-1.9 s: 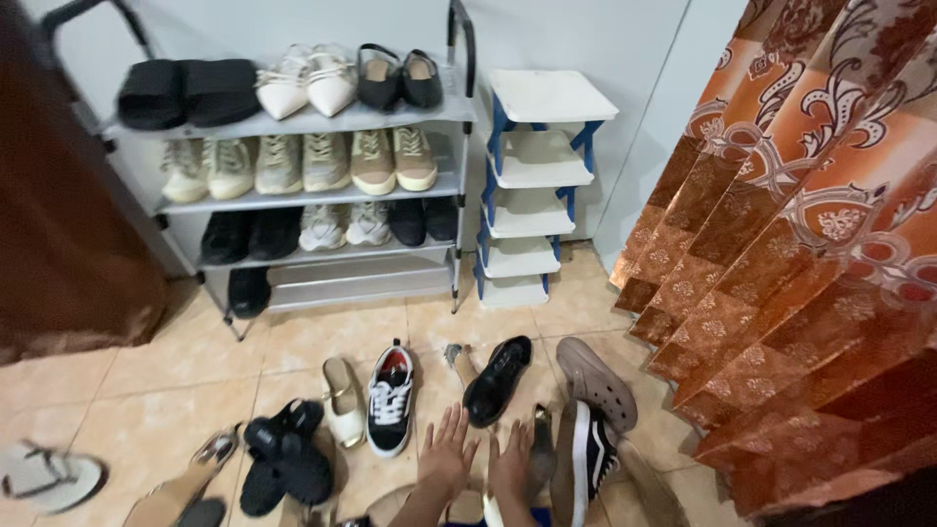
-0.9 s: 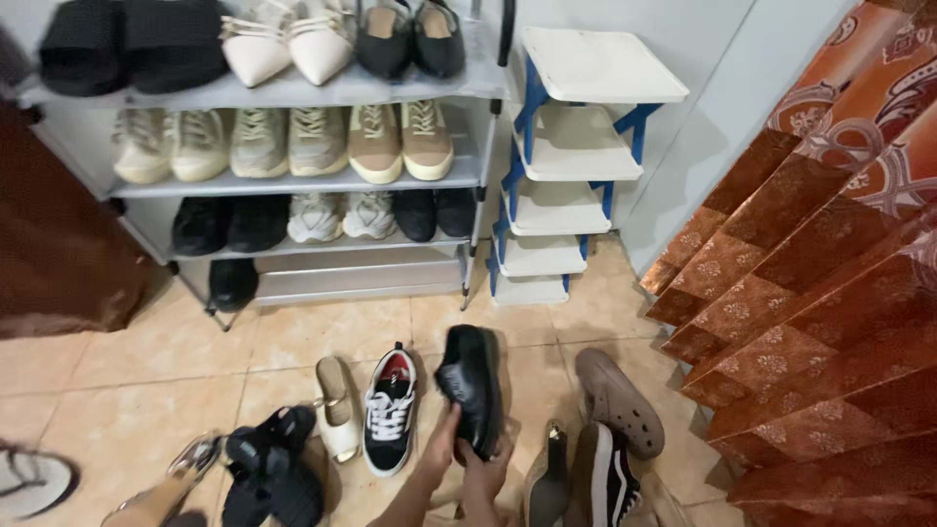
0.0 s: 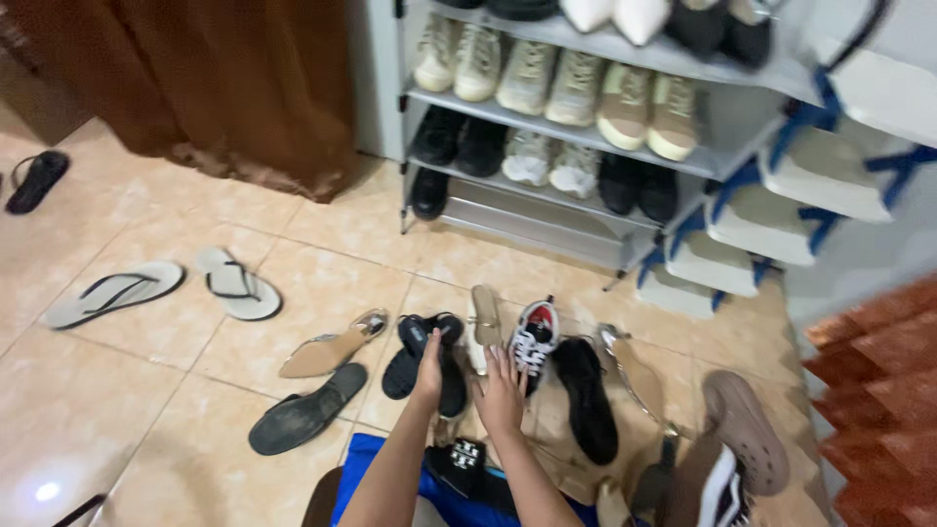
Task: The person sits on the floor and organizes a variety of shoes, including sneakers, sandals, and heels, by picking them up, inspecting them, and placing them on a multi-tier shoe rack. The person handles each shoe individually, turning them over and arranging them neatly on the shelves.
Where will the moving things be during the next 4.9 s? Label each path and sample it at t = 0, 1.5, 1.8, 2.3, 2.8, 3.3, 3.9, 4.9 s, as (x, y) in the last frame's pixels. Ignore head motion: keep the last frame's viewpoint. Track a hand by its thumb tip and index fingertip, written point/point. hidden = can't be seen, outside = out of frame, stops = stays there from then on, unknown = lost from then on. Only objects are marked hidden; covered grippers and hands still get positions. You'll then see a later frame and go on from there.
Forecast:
black fisherman sandal: (436, 363) (411, 181) (417, 200) (419, 152) (576, 113) (543, 202) (475, 360) (480, 376)
silver glitter pointed heel: (332, 347) (332, 347) (332, 347) (332, 347) (332, 347) (332, 347) (332, 347) (374, 325)
left hand: (434, 332)/(451, 331) (346, 165)/(420, 141) (335, 168)/(446, 142) (326, 158)/(427, 131) (484, 243)/(444, 151) (514, 302)/(469, 230) (395, 402)/(383, 391) (376, 325)/(366, 328)
right hand: (473, 377)/(487, 345) (406, 331)/(372, 286) (392, 375)/(362, 322) (415, 336)/(433, 290) (529, 291)/(619, 192) (542, 311)/(579, 237) (476, 382)/(482, 371) (489, 374)/(496, 366)

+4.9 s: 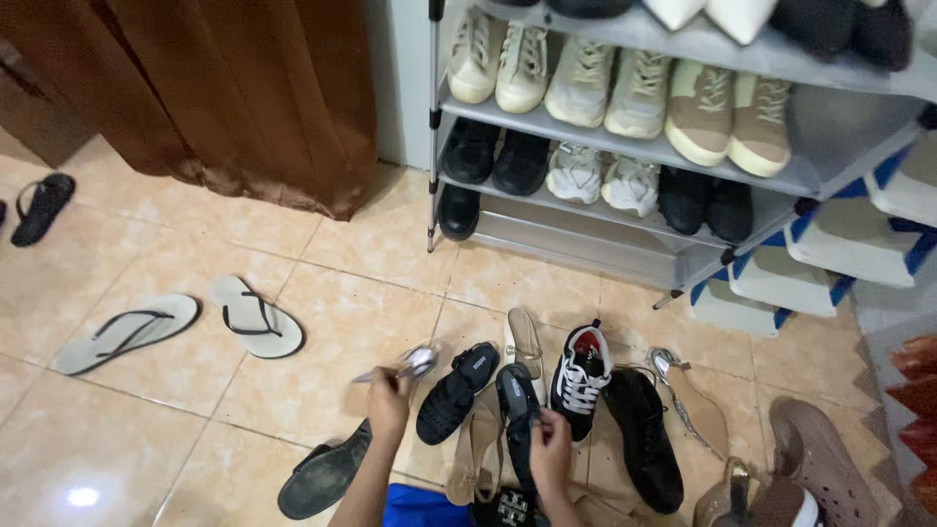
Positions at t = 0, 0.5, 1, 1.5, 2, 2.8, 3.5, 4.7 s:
black fisherman sandal: (521, 422) (528, 443) stops
silver glitter pointed heel: (401, 367) (531, 404) (714, 361) (618, 355) (565, 322) (470, 299) (497, 309) (499, 367)
black slide sandal with silver emblem: (325, 473) (325, 473) (325, 473) (325, 473) (325, 473) (325, 473) (325, 473) (359, 454)
left hand: (405, 372)/(394, 375) (493, 444)/(498, 437) (577, 482)/(573, 420) (586, 414)/(629, 387) (551, 408)/(588, 387) (448, 331)/(467, 343) (476, 344)/(460, 349) (324, 490)/(319, 442)
right hand: (532, 422)/(538, 410) (534, 400)/(522, 370) (634, 423)/(664, 342) (600, 504)/(645, 464) (582, 481)/(602, 437) (478, 355)/(471, 354) (479, 357)/(467, 357) (450, 459)/(454, 437)

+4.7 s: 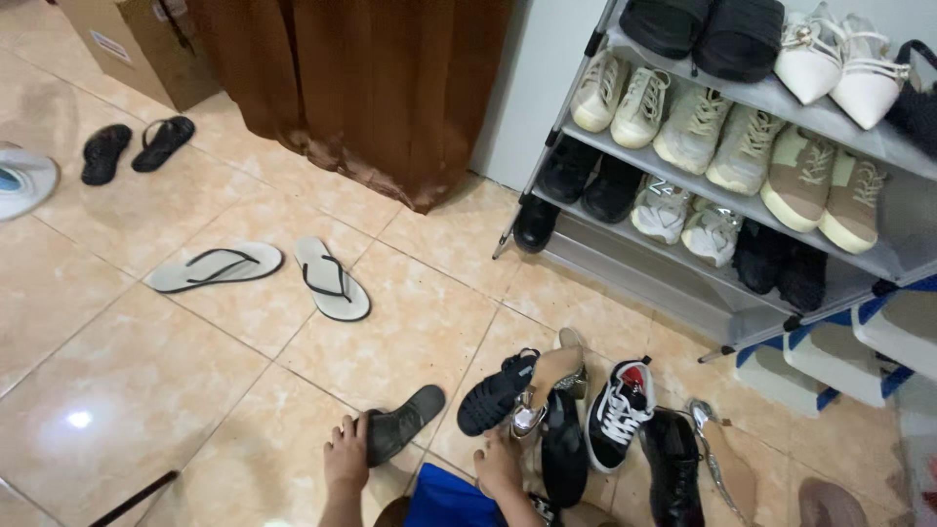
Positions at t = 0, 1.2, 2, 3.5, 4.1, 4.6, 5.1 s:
black slide sandal with silver emblem: (395, 427) (711, 271) (603, 277) (482, 361) stops
left hand: (357, 453)/(362, 407) (599, 300)/(614, 270) (571, 306)/(579, 277) (467, 361)/(461, 347) (606, 453)/(602, 419) outside/(759, 495) outside/(752, 502)
right hand: (480, 453)/(486, 433) (668, 349)/(672, 319) (621, 365)/(643, 346) (496, 402)/(505, 384) (632, 488)/(665, 466) outside outside

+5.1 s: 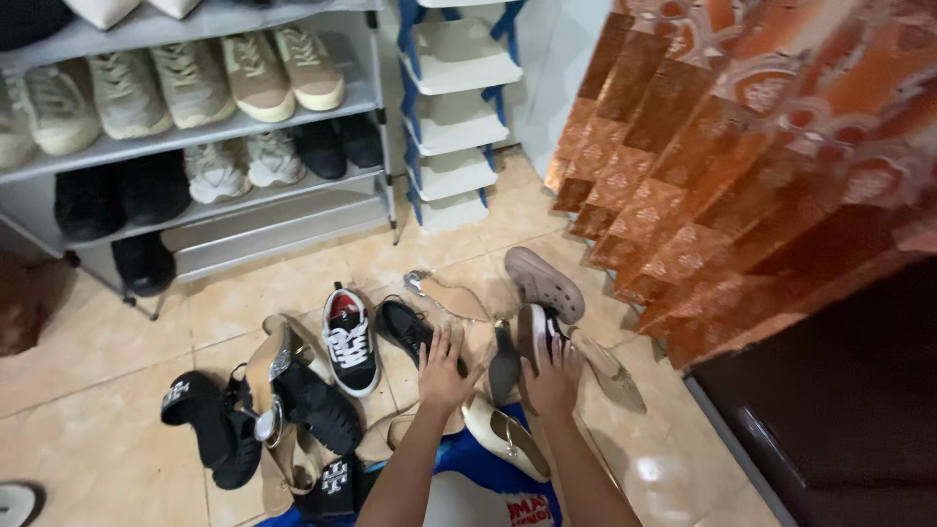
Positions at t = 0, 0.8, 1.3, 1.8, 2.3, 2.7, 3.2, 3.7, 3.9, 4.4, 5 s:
black leather lace-up shoe: (408, 329) (408, 329) (408, 329) (408, 329) (408, 329) (408, 329) (408, 329) (408, 329) (408, 329) (422, 347) (378, 279)
left hand: (487, 365)/(459, 325) (321, 379)/(277, 357) (212, 430)/(164, 420) (166, 466)/(112, 461) (239, 421)/(192, 404) (318, 384)/(281, 361) (384, 358)/(353, 330) (396, 357)/(372, 329) (408, 356)/(386, 333) (419, 351)/(414, 350) (368, 299)/(368, 290)
right hand: (523, 359)/(542, 335) (366, 363)/(373, 329) (277, 405)/(278, 367) (215, 453)/(202, 412) (293, 404)/(290, 362) (362, 373)/(363, 332) (419, 357)/(428, 319) (436, 361)/(446, 323) (437, 365)/(450, 328) (437, 397)/(466, 347) (381, 334)/(417, 306)

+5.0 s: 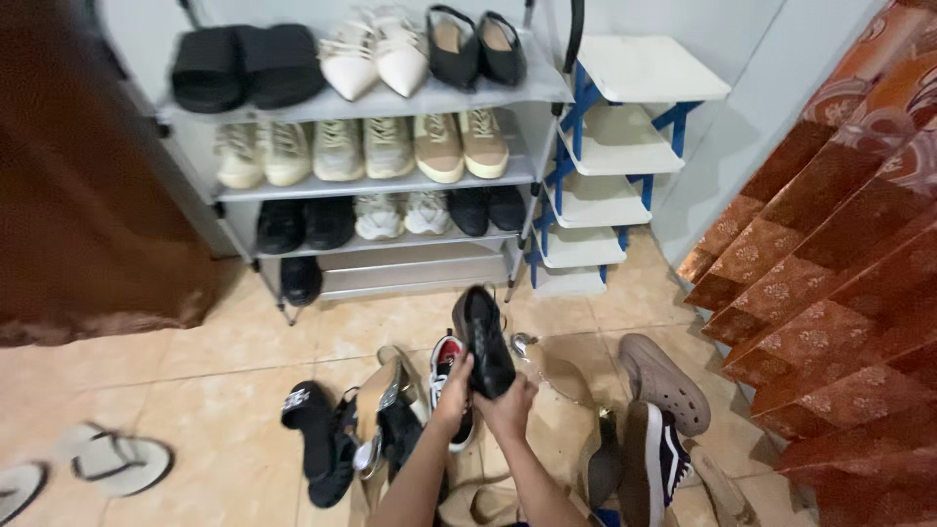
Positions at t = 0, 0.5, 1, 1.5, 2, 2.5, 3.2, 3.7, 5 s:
black leather lace-up shoe: (483, 341) (389, 270) (222, 292) (164, 343) (285, 407) (315, 393) (263, 277) (357, 363) (328, 356)
left hand: (468, 358)/(467, 346) (381, 308)/(365, 268) (159, 290)/(210, 225) (121, 279)/(262, 221) (247, 348)/(263, 328) (349, 409)/(314, 342) (284, 341)/(244, 276) (363, 394)/(341, 366) (346, 390)/(344, 386)
right hand: (473, 395)/(513, 374) (389, 341)/(453, 304) (287, 421)/(355, 380) (282, 496)/(284, 511) (346, 307)/(386, 226) (278, 289)/(275, 204) (346, 364)/(383, 294) (398, 401)/(396, 389) (370, 398)/(371, 400)

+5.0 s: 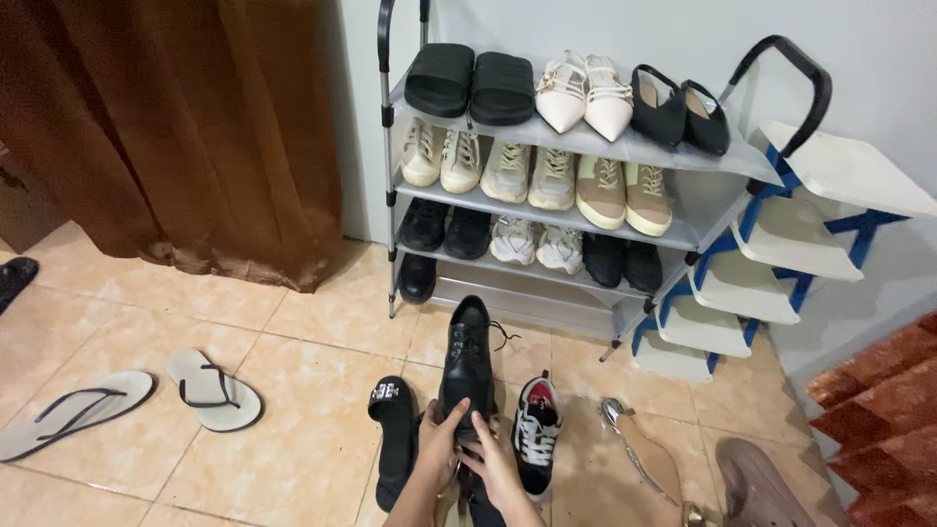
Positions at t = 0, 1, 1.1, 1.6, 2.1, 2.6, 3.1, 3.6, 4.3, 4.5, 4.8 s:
black leather lace-up shoe: (467, 366) (465, 298) (463, 295) (455, 288) stops
left hand: (463, 403)/(455, 397) (463, 323)/(448, 323) (463, 322)/(456, 315) (460, 317)/(451, 310) (460, 347)/(443, 339) (476, 417)/(456, 392) (492, 464)/(464, 434) (541, 510)/(513, 462) outside/(647, 508) outside outside/(579, 499)
right hand: (481, 418)/(476, 419) (472, 326)/(469, 327) (469, 319)/(468, 319) (456, 308)/(463, 311) (469, 346)/(479, 323) (484, 417)/(502, 395) (515, 468)/(541, 432) (570, 509)/(608, 470) outside outside outside/(660, 507)

